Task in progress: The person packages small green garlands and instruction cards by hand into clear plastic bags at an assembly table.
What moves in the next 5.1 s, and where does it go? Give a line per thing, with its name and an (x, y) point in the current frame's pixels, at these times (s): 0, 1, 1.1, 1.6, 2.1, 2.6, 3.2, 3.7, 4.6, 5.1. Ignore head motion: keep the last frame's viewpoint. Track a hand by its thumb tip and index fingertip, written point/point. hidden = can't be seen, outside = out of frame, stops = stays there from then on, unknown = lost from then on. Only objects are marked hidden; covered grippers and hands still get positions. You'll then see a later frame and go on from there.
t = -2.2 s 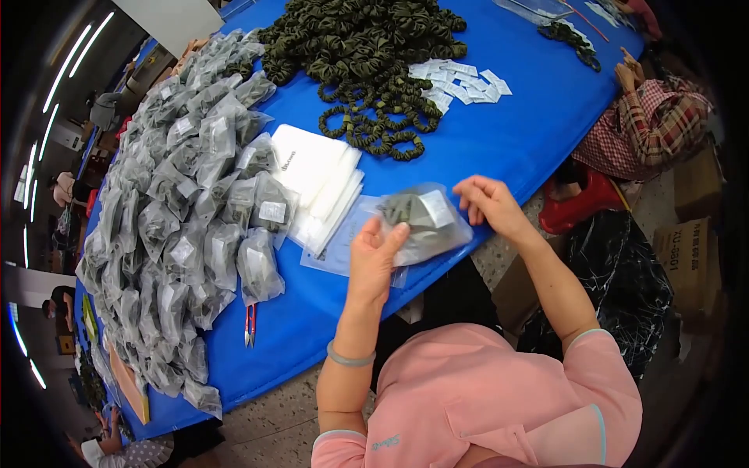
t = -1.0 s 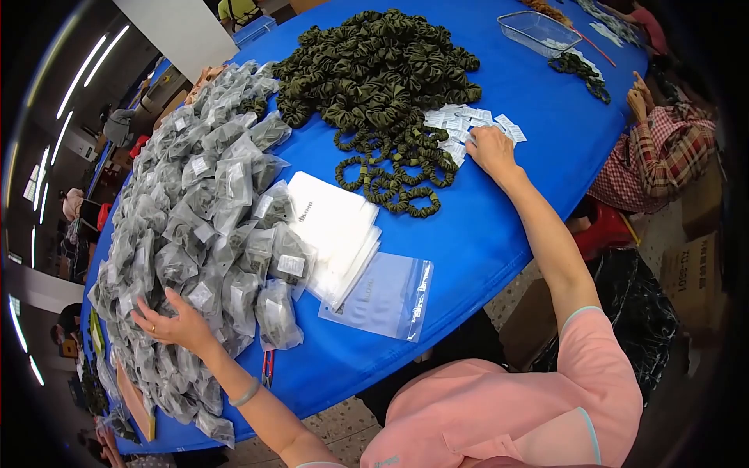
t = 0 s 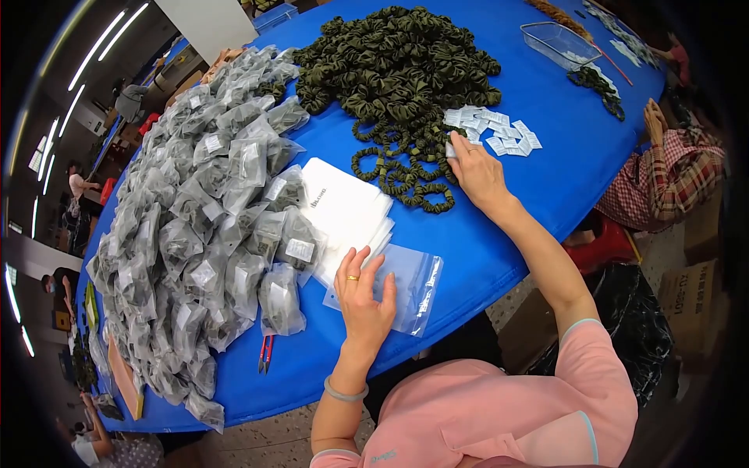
clear plastic bag: (398, 289) (398, 289) (398, 289) (383, 287) (383, 292) (403, 289) (381, 281) (400, 270) (425, 272) (429, 280)
large green scrunchie: hidden hidden (414, 103) (448, 167) (450, 260) (423, 332) (415, 302) (408, 277) (423, 266) (425, 272)
small white packet: (453, 147) hidden hidden hidden hidden hidden hidden hidden (436, 267) (440, 269)
left hand: (388, 278)/(383, 258) (383, 276)/(380, 265) (387, 282)/(385, 271) (405, 303)/(401, 299) (403, 305)/(399, 301) (405, 315)/(402, 309) (417, 302)/(418, 297) (411, 283)/(377, 263) (436, 299)/(392, 271) (424, 323)/(425, 332)
right hand: (456, 161)/(456, 147) (418, 110)/(398, 90) (418, 114)/(401, 93) (471, 174)/(460, 149) (477, 275)/(458, 256) (449, 333)/(436, 332) (428, 301)/(414, 290) (434, 292)/(417, 278) (457, 297)/(464, 256) (465, 285)/(475, 280)

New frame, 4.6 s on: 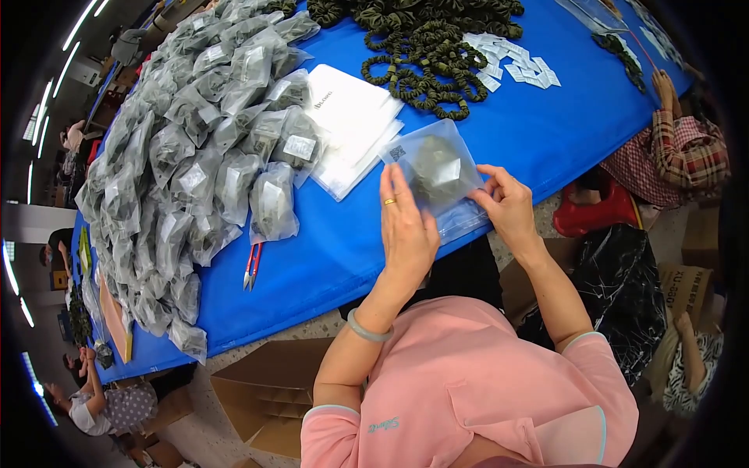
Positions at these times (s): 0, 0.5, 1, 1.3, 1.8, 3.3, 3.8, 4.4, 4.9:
clear plastic bag: (435, 173) (439, 184) (442, 193) (441, 195) (455, 211) (460, 198) (228, 95) (339, 328) (339, 328)
large green scrunchie: (434, 167) (436, 175) (438, 187) (437, 190) (454, 202) (458, 197) (226, 93) (140, 106) hidden
small white packet: (447, 172) (451, 176) (453, 185) (453, 188) (471, 205) (472, 219) (252, 98) hidden hidden
left hand: (445, 208)/(400, 166) (429, 234)/(430, 245) (430, 245)/(439, 262) (430, 243)/(443, 260) (433, 257)/(439, 260) (454, 208)/(403, 167) (228, 100)/(182, 105) (124, 128)/(88, 143) (166, 245)/(133, 257)
right hand: (467, 210)/(476, 168) (477, 198)/(488, 193) (442, 257)/(443, 252) (444, 255)/(442, 256) (639, 286)/(643, 277) (518, 89)/(518, 82) (518, 64)/(517, 63) outside (437, 115)/(411, 87)

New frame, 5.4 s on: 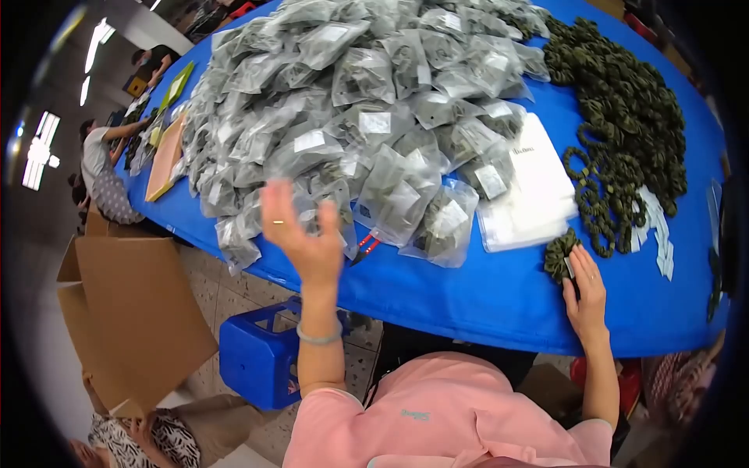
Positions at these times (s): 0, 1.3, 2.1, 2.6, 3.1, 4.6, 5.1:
clear plastic bag: (354, 314) (354, 314) (354, 314) (354, 311) (367, 315) (360, 179) (360, 179)
thin green scrunchie: hidden (558, 111) (276, 228) (266, 221) (273, 229) (609, 303) (609, 305)
small white packet: (569, 267) hidden hidden hidden hidden hidden (630, 306)
large cardboard box: (135, 322) (180, 379) (278, 410) stops
left hand: (325, 197)/(274, 182) (263, 308)/(261, 302) (352, 315)/(349, 313) (362, 310)/(361, 312) (355, 316)/(358, 320) (512, 295)/(516, 269) (560, 294)/(573, 265)
right hand: (565, 285)/(568, 258) (545, 144)/(539, 123) (280, 240)/(277, 231) (284, 231)/(294, 228) (280, 246)/(276, 234) (606, 313)/(606, 300) (624, 312)/(631, 298)

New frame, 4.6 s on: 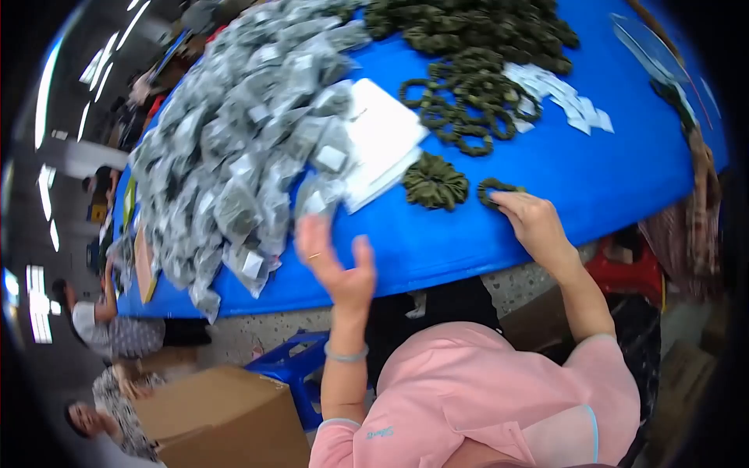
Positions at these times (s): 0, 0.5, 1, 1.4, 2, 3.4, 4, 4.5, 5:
large green scrunchie: (435, 183) (435, 183) (449, 210) (440, 208) (450, 209) (442, 212) (443, 206) (479, 221) (474, 225)
thin green scrunchie: (501, 194) (503, 196) (487, 191) (484, 187) (484, 187) hidden hidden hidden hidden
small white packet: hidden (525, 183) (489, 197) (488, 177) (504, 168) (439, 209) (447, 201) (498, 221) (493, 220)
clear plastic bag: hidden hidden hidden hidden hidden (369, 132) (374, 133) (440, 183) (427, 186)
left hand: (361, 239)/(327, 217) (434, 215)/(419, 181) (434, 242)/(429, 211) (434, 244)/(428, 218) (434, 245)/(430, 220) (399, 201)/(399, 187) (359, 138)/(357, 138) (446, 222)/(443, 221) (453, 223)/(452, 220)
right hand: (503, 206)/(493, 193) (530, 193)/(527, 175) (497, 210)/(493, 187) (464, 216)/(453, 200) (512, 184)/(510, 169) (455, 237)/(444, 210) (463, 224)/(453, 200) (507, 241)/(510, 213) (466, 246)/(457, 230)

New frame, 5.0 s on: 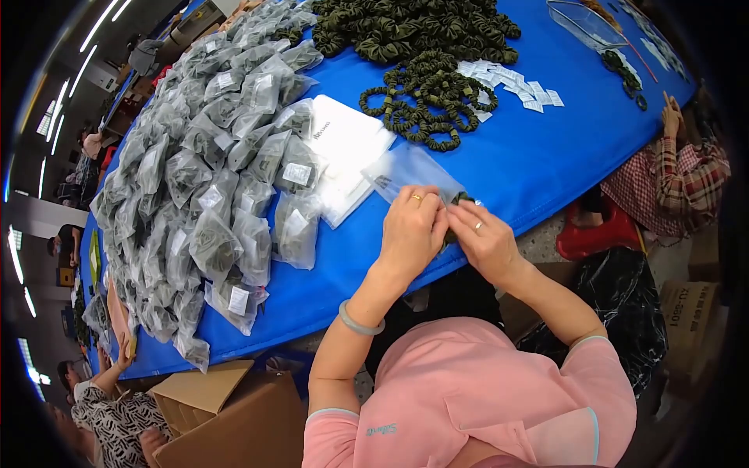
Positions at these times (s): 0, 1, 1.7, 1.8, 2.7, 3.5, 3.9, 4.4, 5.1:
large green scrunchie: (459, 213) (427, 192) (456, 188) (457, 192) (459, 198) (459, 198) (471, 208) (467, 207) (451, 212)
small white packet: (477, 204) hidden (467, 183) (468, 187) (468, 192) (467, 189) (478, 198) (475, 204) (463, 207)
clear plastic bag: (412, 181) (434, 207) (460, 201) (461, 204) (465, 213) (465, 212) (471, 221) (469, 208) (454, 215)
left hand: (441, 214)/(439, 211) (435, 217)/(428, 198) (452, 251)/(449, 260) (453, 253)/(455, 265) (448, 251)/(455, 263) (448, 246)/(455, 264) (423, 243)/(424, 228) (448, 236)/(445, 243) (451, 208)/(415, 185)
right hand: (457, 234)/(447, 219) (477, 239)/(477, 234) (494, 224)/(497, 205) (480, 253)/(478, 242) (600, 280)/(600, 272) (551, 243)/(554, 244) (659, 279)/(662, 268) (508, 221)/(506, 224) (485, 192)/(481, 181)

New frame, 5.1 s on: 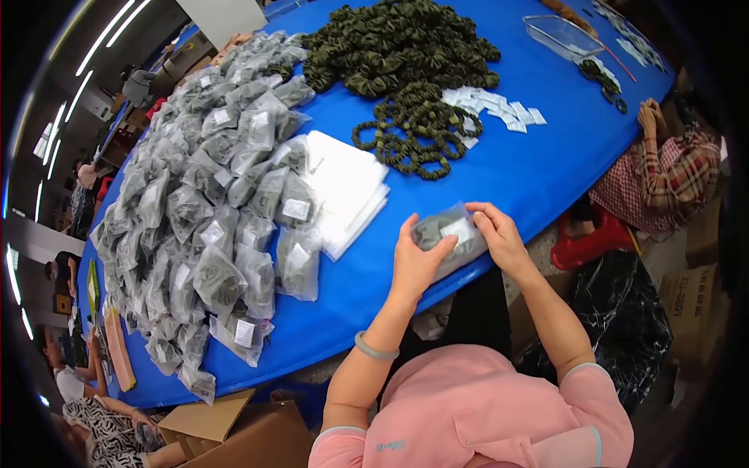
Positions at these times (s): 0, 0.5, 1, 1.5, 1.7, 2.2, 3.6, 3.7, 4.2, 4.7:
large green scrunchie: (445, 238) (160, 200) hidden hidden hidden hidden (222, 226) (222, 226) (222, 226) hidden
small white packet: (456, 232) (158, 196) (164, 205) (223, 219) stops
clear plastic bag: (448, 240) (160, 200) (164, 206) (222, 225) stops
large green scrunchie: hidden hidden hidden hidden hidden (361, 77) (534, 201) (520, 208) (461, 249) hidden
clear plastic bag: hidden (341, 178) (341, 178) (341, 178) (341, 178) (338, 167) (430, 205) (441, 223) (428, 198) (441, 184)
small white packet: hidden hidden (487, 96) (429, 110) (426, 109) hidden hidden hidden hidden hidden
left hand: (445, 234)/(409, 214) (153, 202)/(134, 217) (168, 200)/(142, 203) (184, 191)/(155, 189) (215, 174)/(189, 161) (347, 190)/(339, 176) (417, 230)/(416, 228) (439, 247)/(437, 247) (437, 243)/(436, 243) (444, 232)/(442, 228)
right hand: (476, 215)/(472, 206) (402, 145)/(399, 141) (492, 96)/(488, 88) (439, 116)/(435, 99) (427, 124)/(421, 105) (370, 81)/(365, 62) (548, 218)/(543, 197) (534, 228)/(531, 203) (466, 273)/(454, 255) (462, 250)/(446, 230)

